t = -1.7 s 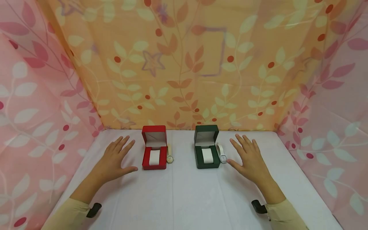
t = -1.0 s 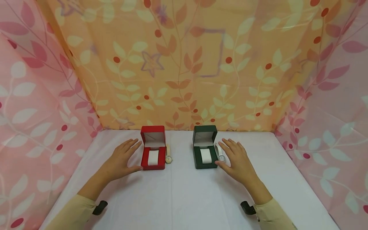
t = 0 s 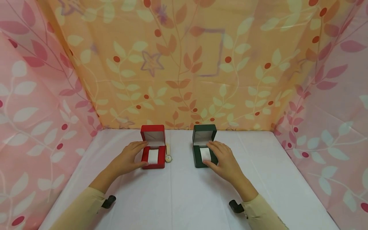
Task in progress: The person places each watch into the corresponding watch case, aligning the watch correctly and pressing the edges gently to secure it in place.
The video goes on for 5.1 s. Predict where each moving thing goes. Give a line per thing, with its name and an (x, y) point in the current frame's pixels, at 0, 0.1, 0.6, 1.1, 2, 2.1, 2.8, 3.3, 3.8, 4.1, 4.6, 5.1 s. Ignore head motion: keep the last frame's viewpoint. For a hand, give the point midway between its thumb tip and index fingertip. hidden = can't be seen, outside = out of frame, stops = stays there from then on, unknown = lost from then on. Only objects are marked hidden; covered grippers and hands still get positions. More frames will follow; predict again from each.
right hand: (205, 154) (203, 154) (197, 156) (188, 155) (179, 156) (177, 156) (173, 156) (171, 156) stops

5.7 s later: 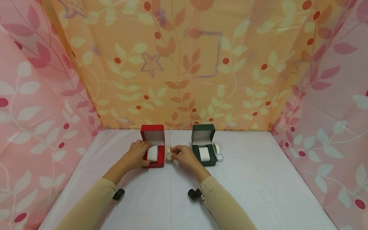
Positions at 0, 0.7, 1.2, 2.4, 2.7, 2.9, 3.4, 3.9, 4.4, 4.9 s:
round gold watch with cream strap: (169, 156) (171, 155) (172, 154) (176, 156) (176, 156) (176, 157) (176, 154) (176, 153) (177, 152) (179, 152)
white watch cushion: (152, 153) (152, 151) (153, 152) (167, 158) (169, 158) (170, 158) (170, 156) (170, 155) (171, 156) (173, 155)
left hand: (150, 155) (149, 152) (150, 152) (164, 160) (167, 159) (167, 159) (167, 157) (167, 156) (168, 156) (171, 156)
right hand: (170, 155) (171, 154) (172, 153) (177, 154) (177, 154) (177, 154) (177, 152) (175, 157) (176, 159) (178, 159)

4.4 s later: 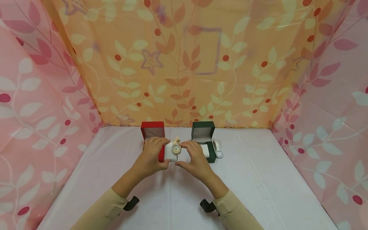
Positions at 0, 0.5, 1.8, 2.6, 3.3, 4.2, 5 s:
right hand: (176, 156) (178, 156) (183, 156) (184, 160) (185, 163) stops

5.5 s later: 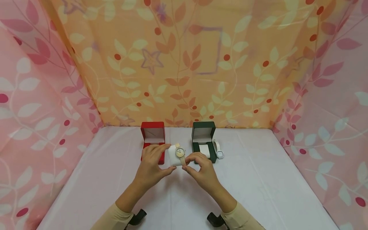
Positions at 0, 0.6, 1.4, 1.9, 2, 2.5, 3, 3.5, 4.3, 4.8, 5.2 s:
round gold watch with cream strap: (180, 153) (181, 155) (185, 159) (186, 160) stops
white watch cushion: (175, 156) (177, 157) (181, 161) (182, 162) stops
left hand: (172, 158) (174, 159) (177, 163) stops

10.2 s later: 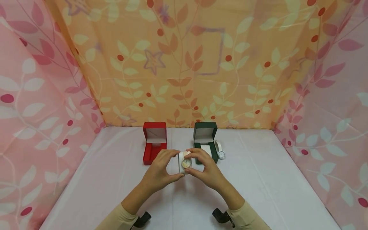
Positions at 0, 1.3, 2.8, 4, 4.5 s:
round gold watch with cream strap: (186, 164) (185, 163) (176, 158) (162, 148) (159, 146)
white watch cushion: (184, 164) (184, 163) (175, 158) (161, 150) (159, 147)
left hand: (181, 165) (180, 165) (172, 160) (157, 151) (153, 148)
right hand: (184, 166) (188, 163) (179, 159) (165, 149) (162, 147)

